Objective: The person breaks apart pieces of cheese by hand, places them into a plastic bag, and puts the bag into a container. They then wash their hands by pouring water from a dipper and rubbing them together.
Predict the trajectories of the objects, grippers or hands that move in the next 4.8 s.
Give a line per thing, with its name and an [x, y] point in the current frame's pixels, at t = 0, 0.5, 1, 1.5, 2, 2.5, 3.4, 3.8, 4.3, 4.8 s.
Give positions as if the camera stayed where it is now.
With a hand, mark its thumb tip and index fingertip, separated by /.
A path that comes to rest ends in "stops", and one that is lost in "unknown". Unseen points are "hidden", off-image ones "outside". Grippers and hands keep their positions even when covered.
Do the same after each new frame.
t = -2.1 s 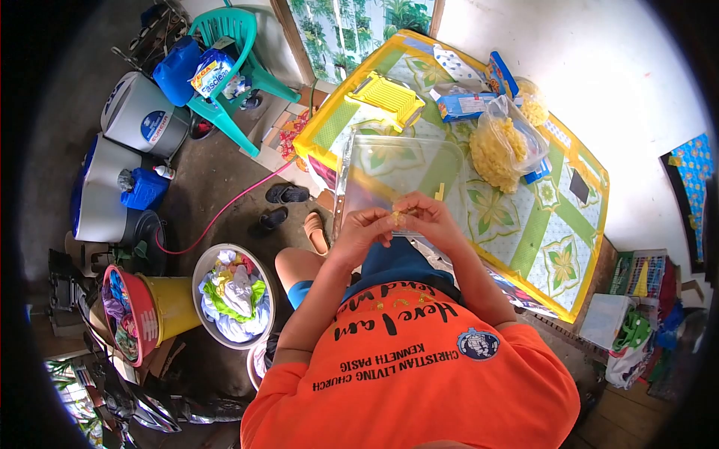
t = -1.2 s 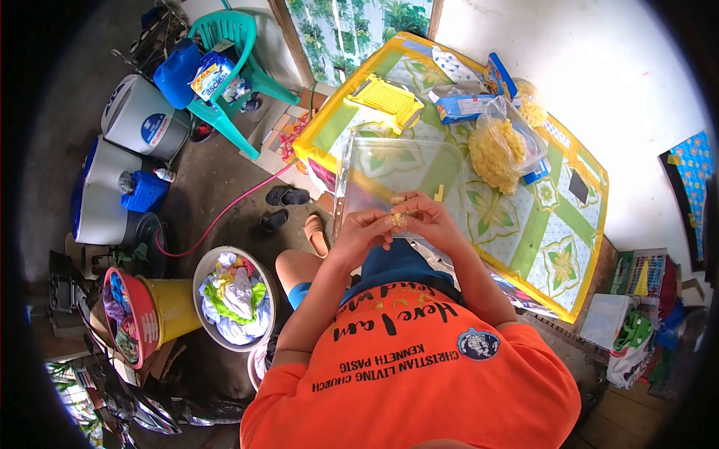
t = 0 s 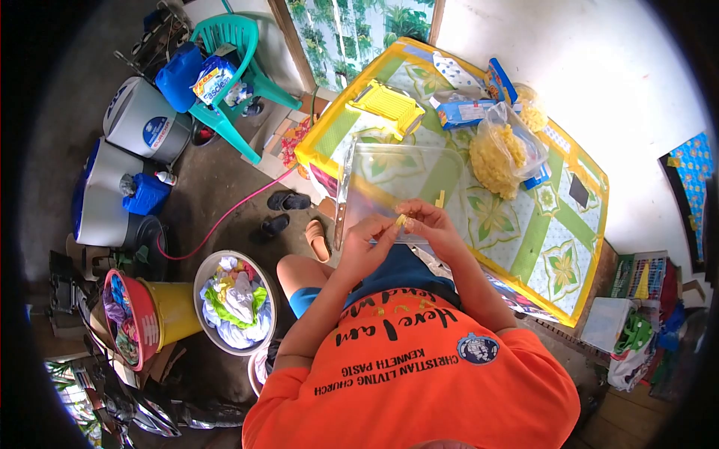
small clump of cheese pieces: [401, 220] [478, 166] hidden hidden hidden hidden hidden hidden hidden hidden
chunk of sliced cheese: [440, 200] [440, 200] [440, 200] [440, 200] [437, 198] [415, 213] [419, 207] stops
left hand: [395, 230]/[398, 226] [398, 227]/[395, 230] [398, 227]/[397, 228] [400, 224]/[399, 227] [396, 224]/[396, 222] [398, 213]/[402, 213] [391, 204]/[402, 209] [386, 197]/[400, 199] [400, 205]/[409, 202] [404, 208]/[410, 205]
right hand: [407, 225]/[400, 215] [480, 172]/[480, 163] [525, 136]/[527, 126] [514, 146]/[521, 132] [434, 206]/[441, 191] [421, 222]/[413, 205] [430, 212]/[423, 192] [429, 211]/[421, 198] [429, 210]/[420, 200] [420, 215]/[420, 198]

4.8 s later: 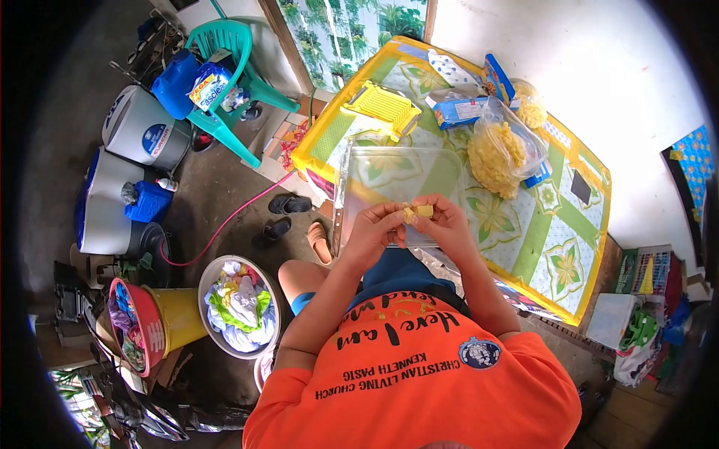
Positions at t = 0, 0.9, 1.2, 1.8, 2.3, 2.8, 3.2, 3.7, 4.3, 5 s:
left hand: [399, 214]/[405, 210] [394, 210]/[402, 207] [389, 206]/[404, 203] [392, 204]/[398, 199] [397, 193]/[407, 195] [407, 205]/[412, 199] [406, 210]/[409, 199] [395, 203]/[401, 196] [405, 207]/[411, 205] [389, 201]/[404, 198]
right hand: [415, 221]/[416, 203] [414, 218]/[414, 202] [414, 216]/[415, 201] [423, 207]/[418, 192] stops

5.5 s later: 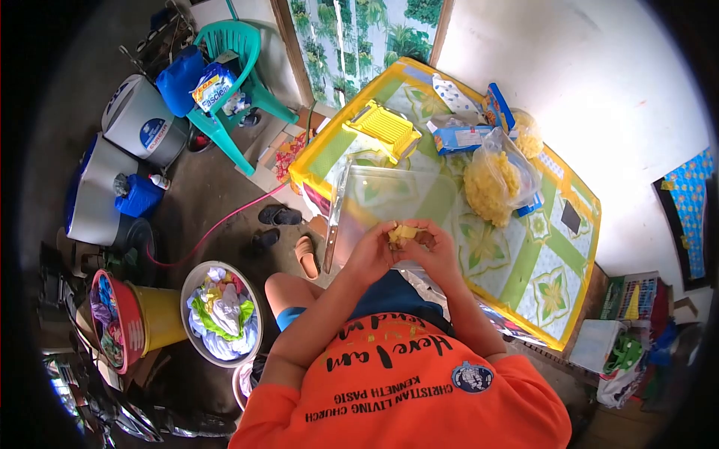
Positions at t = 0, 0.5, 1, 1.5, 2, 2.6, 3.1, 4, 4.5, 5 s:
chunk of sliced cheese: [402, 233] [400, 232] [402, 238] [396, 238] [402, 238] [398, 239] [401, 230] [467, 222] hidden hidden
left hand: [391, 222]/[408, 224] [384, 224]/[395, 224] [398, 231]/[402, 230] [385, 227]/[398, 225] [398, 232]/[402, 231] [388, 229]/[399, 229] [398, 232]/[398, 224] [471, 228]/[478, 213] [511, 153]/[507, 150] [507, 151]/[502, 153]
right hand: [408, 245]/[406, 225] [422, 229]/[416, 215] [414, 235]/[410, 226] [416, 235]/[410, 226] [414, 237]/[414, 222] [416, 237]/[412, 223] [415, 234]/[407, 228] [467, 209]/[458, 203] [522, 153]/[519, 147] [521, 160]/[523, 150]

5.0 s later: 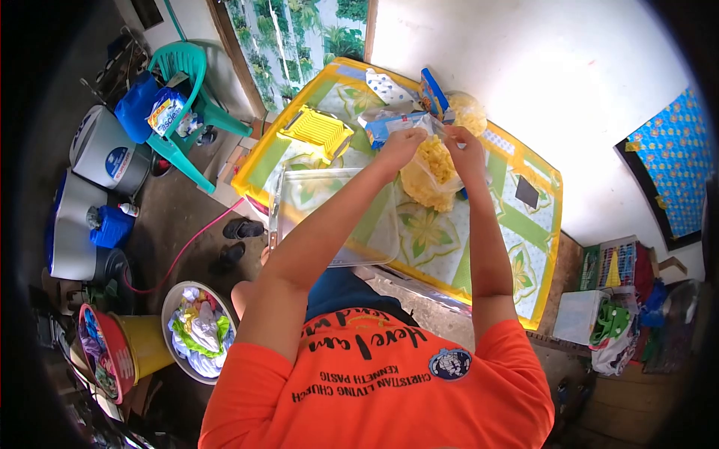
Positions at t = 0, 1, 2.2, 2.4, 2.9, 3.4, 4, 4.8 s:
clear plastic bag of cheese cubes: [431, 169] [438, 170] [434, 194] [436, 196] [435, 199] [430, 201] [428, 193] [427, 191]
left hand: [428, 133]/[427, 136] [433, 137]/[435, 129] [445, 190]/[448, 168] [444, 189]/[449, 169] [445, 192]/[445, 175] [440, 199]/[439, 189] [303, 188]/[305, 178] [313, 248]/[315, 244]
right hand: [448, 140]/[450, 129] [462, 176]/[491, 152] [466, 169]/[481, 142] [468, 176]/[507, 154] [480, 165]/[487, 152] [450, 212]/[450, 206] [438, 221]/[439, 208] [427, 224]/[426, 217]

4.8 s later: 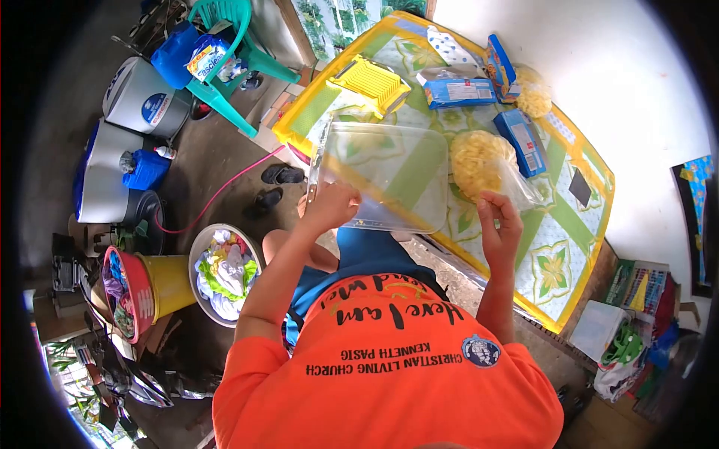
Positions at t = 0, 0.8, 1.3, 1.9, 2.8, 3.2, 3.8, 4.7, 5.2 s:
clear plastic tray: [381, 177] [374, 183] [363, 189] [359, 190] [372, 164] [368, 164] [352, 163] [368, 163] [367, 141]
yellow plastic cheese slicer: [370, 84] [370, 84] [370, 84] [370, 84] [370, 84] [370, 84] [364, 76] [309, 176] [309, 176]
left hand: [353, 207]/[356, 203] [358, 198]/[359, 198] [363, 190]/[362, 188] [364, 188]/[362, 185] [363, 165]/[362, 161] [306, 169]/[304, 167] [282, 189]/[281, 186] [299, 179]/[299, 178] [274, 188]/[272, 188]
right hand: [483, 204]/[483, 196] [543, 201]/[550, 193] [412, 190]/[420, 166] [417, 188]/[423, 170] [423, 171]/[437, 153] [389, 147]/[400, 125] [375, 90]/[379, 79] [382, 206]/[385, 181] [371, 182]/[377, 168]

